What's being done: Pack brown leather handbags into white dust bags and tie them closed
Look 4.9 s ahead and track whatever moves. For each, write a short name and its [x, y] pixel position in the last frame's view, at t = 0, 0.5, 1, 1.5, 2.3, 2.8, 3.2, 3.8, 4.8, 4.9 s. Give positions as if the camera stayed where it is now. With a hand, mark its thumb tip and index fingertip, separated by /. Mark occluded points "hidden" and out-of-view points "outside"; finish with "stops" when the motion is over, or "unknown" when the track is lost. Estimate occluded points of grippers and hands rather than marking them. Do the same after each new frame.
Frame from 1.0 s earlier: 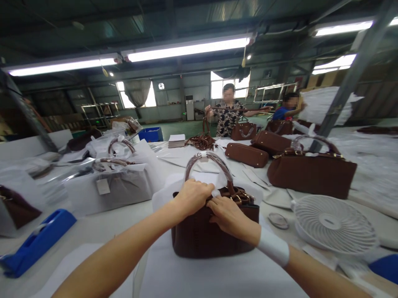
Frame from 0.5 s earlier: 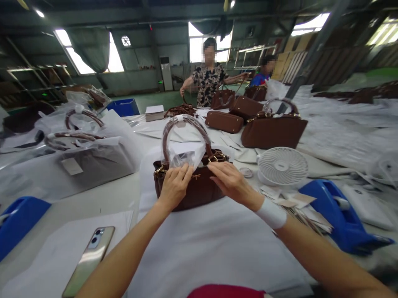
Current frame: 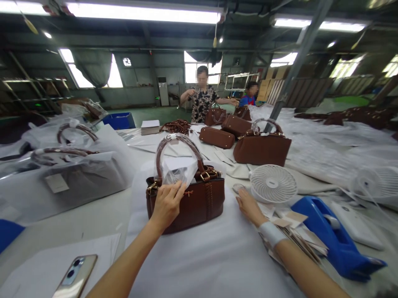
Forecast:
brown leather handbag: [187, 200] [187, 201] [186, 204] [185, 203] [187, 204] [186, 203] [188, 199] [179, 204] [184, 200] [184, 200]
white dust bag: [199, 252] [199, 252] [199, 252] [199, 252] [192, 270] [190, 223] [195, 212] [194, 222] [197, 210] [196, 208]
left hand: [178, 195]/[186, 184] [178, 194]/[185, 183] [178, 193]/[183, 183] [178, 194]/[184, 183] [176, 182]/[182, 182] [203, 207]/[191, 173] [171, 181]/[173, 184] [183, 183]/[173, 187] [182, 234]/[176, 227] [159, 233]/[168, 228]
right hand: [238, 197]/[235, 190] [232, 199]/[230, 196] outside [228, 284]/[217, 286] [219, 231]/[217, 232] [198, 173]/[198, 176] [204, 169]/[207, 170] [202, 187]/[196, 186] [191, 180]/[194, 182] [192, 180]/[193, 182]

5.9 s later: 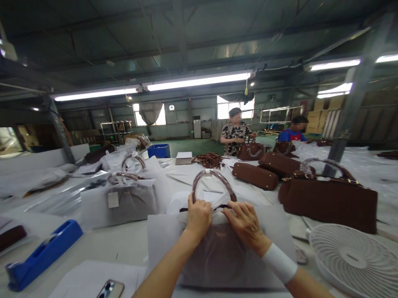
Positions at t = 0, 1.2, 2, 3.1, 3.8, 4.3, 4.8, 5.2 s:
white dust bag: [218, 252] [217, 256] [218, 258] [224, 260] [228, 261] [219, 258] [218, 256] [215, 256]
left hand: [210, 207]/[210, 210] [212, 226]/[216, 223] [217, 239]/[222, 232] [206, 249]/[225, 240] [207, 250]/[224, 240] [207, 248]/[223, 238] [211, 244]/[224, 233] [216, 242]/[222, 231]
right hand: [227, 213]/[224, 212] [229, 220]/[208, 211] [234, 234]/[228, 232] outside unknown

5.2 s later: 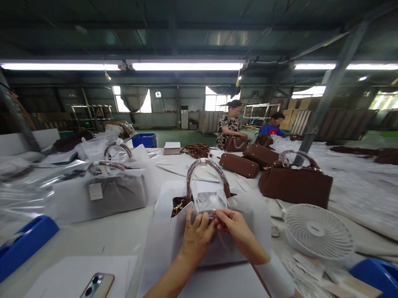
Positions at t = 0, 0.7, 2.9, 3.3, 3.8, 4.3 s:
brown leather handbag: [210, 230] [210, 230] [213, 234] [210, 238] [199, 243] [206, 250]
white dust bag: [211, 238] [211, 239] [214, 242] [215, 248] [206, 255] [216, 271]
paper hang tag with string: hidden hidden hidden [366, 295] [354, 290] outside
left hand: [211, 225]/[217, 215] [213, 218]/[217, 205] [199, 174]/[195, 177] [201, 172]/[196, 172] [192, 183]/[183, 173] [280, 295]/[255, 246]
right hand: [215, 210]/[213, 216] [214, 214]/[213, 217] outside outside [337, 297]/outside [347, 291]/outside

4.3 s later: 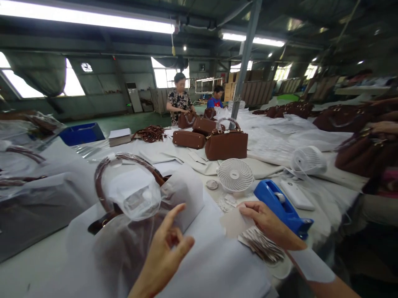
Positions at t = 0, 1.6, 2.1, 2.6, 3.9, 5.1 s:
white dust bag: [140, 244] [136, 237] [142, 233] stops
paper hang tag with string: [236, 222] hidden hidden [141, 228] [121, 253] [114, 258]
left hand: [192, 234]/[182, 205] [106, 241]/[114, 244] [125, 225]/[111, 227] [123, 223]/[118, 219] [75, 261]/[91, 266] [120, 240]/[123, 242]

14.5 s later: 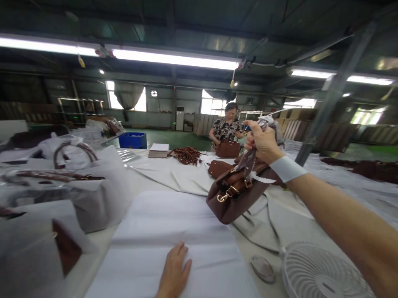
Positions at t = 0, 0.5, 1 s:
brown leather handbag: [239, 195] [216, 272] outside
left hand: [187, 258]/[188, 246] [110, 297]/[115, 279] outside/[111, 272]
right hand: [248, 119]/[245, 122] [211, 130]/[219, 137] [185, 206]/[193, 186]

